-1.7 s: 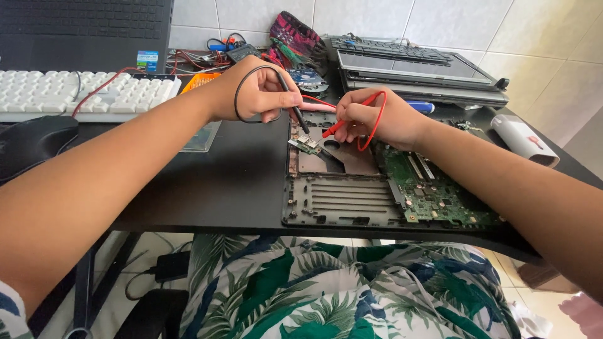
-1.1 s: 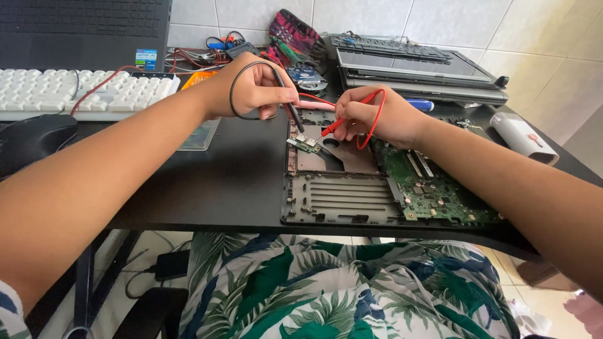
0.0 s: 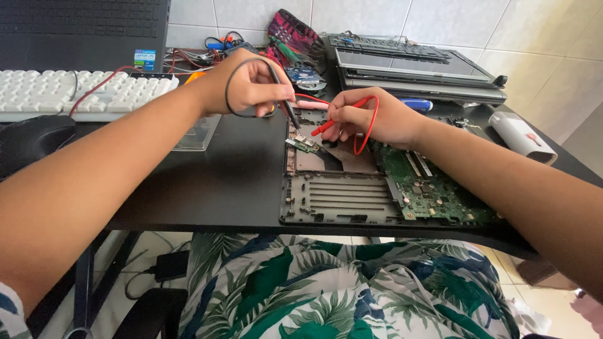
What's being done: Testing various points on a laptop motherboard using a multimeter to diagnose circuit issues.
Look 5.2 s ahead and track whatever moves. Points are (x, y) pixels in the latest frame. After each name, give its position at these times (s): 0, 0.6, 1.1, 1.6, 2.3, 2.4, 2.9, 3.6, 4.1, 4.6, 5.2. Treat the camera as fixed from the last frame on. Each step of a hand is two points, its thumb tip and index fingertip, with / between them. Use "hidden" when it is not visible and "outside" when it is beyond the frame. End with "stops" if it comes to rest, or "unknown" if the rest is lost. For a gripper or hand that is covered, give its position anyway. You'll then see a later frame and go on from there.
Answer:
small green USB circuit board: (302, 145) (302, 145) (302, 145) (302, 145) (312, 138) stops
right hand: (331, 114)/(327, 123) (332, 114)/(328, 124) (332, 114)/(328, 123) (332, 114)/(328, 122) (338, 110)/(332, 118) (339, 110)/(333, 117) (342, 111)/(335, 117) (344, 109)/(337, 116) (344, 110)/(338, 118) stops

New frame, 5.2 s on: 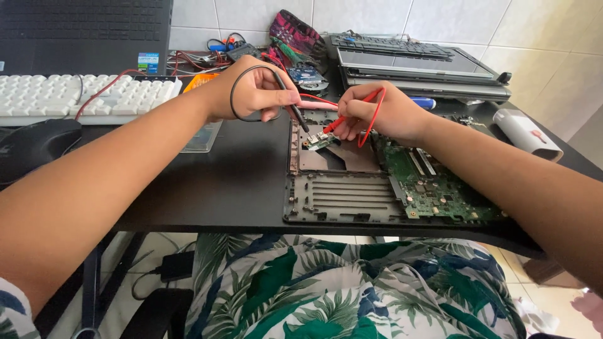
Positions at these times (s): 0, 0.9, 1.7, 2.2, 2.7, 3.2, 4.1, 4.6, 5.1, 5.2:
left hand: (300, 99)/(299, 108) (300, 100)/(297, 109) (300, 97)/(298, 107) (300, 96)/(297, 107) (299, 95)/(297, 106) (296, 96)/(294, 97) (300, 94)/(300, 98) (303, 97)/(303, 101) (302, 99)/(297, 107) (299, 100)/(297, 107)

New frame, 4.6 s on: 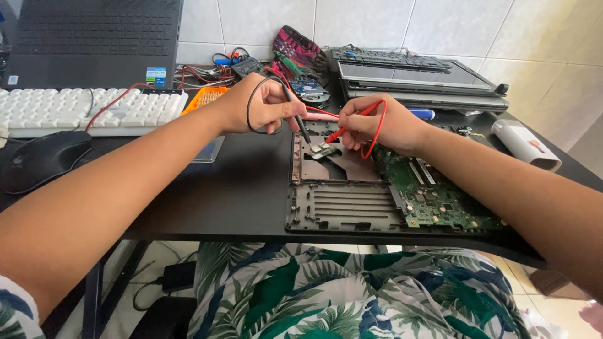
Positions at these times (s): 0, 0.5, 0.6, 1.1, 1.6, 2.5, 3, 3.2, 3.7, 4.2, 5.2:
black multimeter probe: (298, 119) (296, 119) (295, 119) (293, 109) (297, 123) (302, 117) (302, 118) (301, 115) (299, 121) (297, 123) (307, 98)
red multimeter probe: (346, 128) (345, 128) (345, 128) (346, 128) (347, 125) (347, 130) (346, 131) (346, 132) (347, 131) (341, 132) (342, 108)
left hand: (303, 109)/(303, 113) (302, 111)/(297, 119) (300, 112)/(297, 118) (299, 100)/(297, 107) (302, 119)/(301, 123) (305, 105)/(301, 119) (304, 106)/(301, 120) (303, 103)/(300, 116) (302, 110)/(298, 120) (301, 114)/(298, 126) (314, 104)/(311, 106)
right hand: (340, 124)/(337, 131) (342, 125)/(339, 132) (344, 125)/(339, 132) (345, 123)/(340, 132) (349, 119)/(344, 126) (349, 124)/(341, 133) (346, 127)/(339, 133) (346, 128)/(340, 135) (349, 126)/(341, 134) (340, 127)/(337, 134) (346, 98)/(326, 87)

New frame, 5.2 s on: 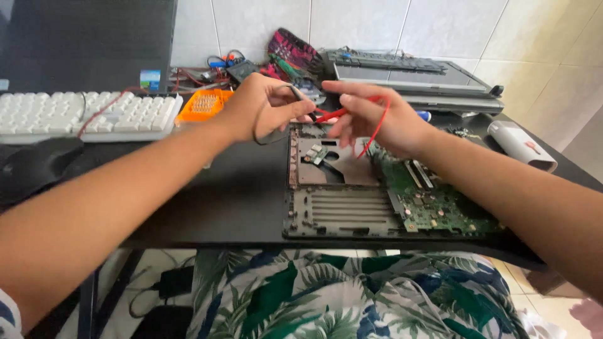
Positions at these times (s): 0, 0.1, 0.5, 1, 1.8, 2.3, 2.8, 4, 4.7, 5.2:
black multimeter probe: (303, 102) (299, 86) (325, 78) (341, 99) (347, 115) (348, 114) (349, 107) (307, 110) (314, 120) (314, 119)
red multimeter probe: (339, 112) (337, 102) (359, 74) (362, 91) (353, 107) (356, 105) (364, 105) (349, 120) (348, 135) (347, 135)
left hand: (311, 108)/(308, 110) (319, 90)/(320, 92) (343, 84)/(339, 94) (311, 99)/(307, 89) (45, 83)/(41, 67) (128, 39)/(131, 43) (344, 131)/(348, 111) (318, 124)/(317, 112) (323, 133)/(322, 120) (321, 133)/(320, 121)
right hand: (343, 102)/(323, 91) (340, 89)/(319, 87) (337, 100)/(337, 72) (335, 110)/(347, 111) (330, 127)/(344, 125) (333, 123)/(345, 126) (339, 120)/(347, 116) (331, 145)/(333, 133) (344, 129)/(337, 139) (343, 131)/(334, 139)

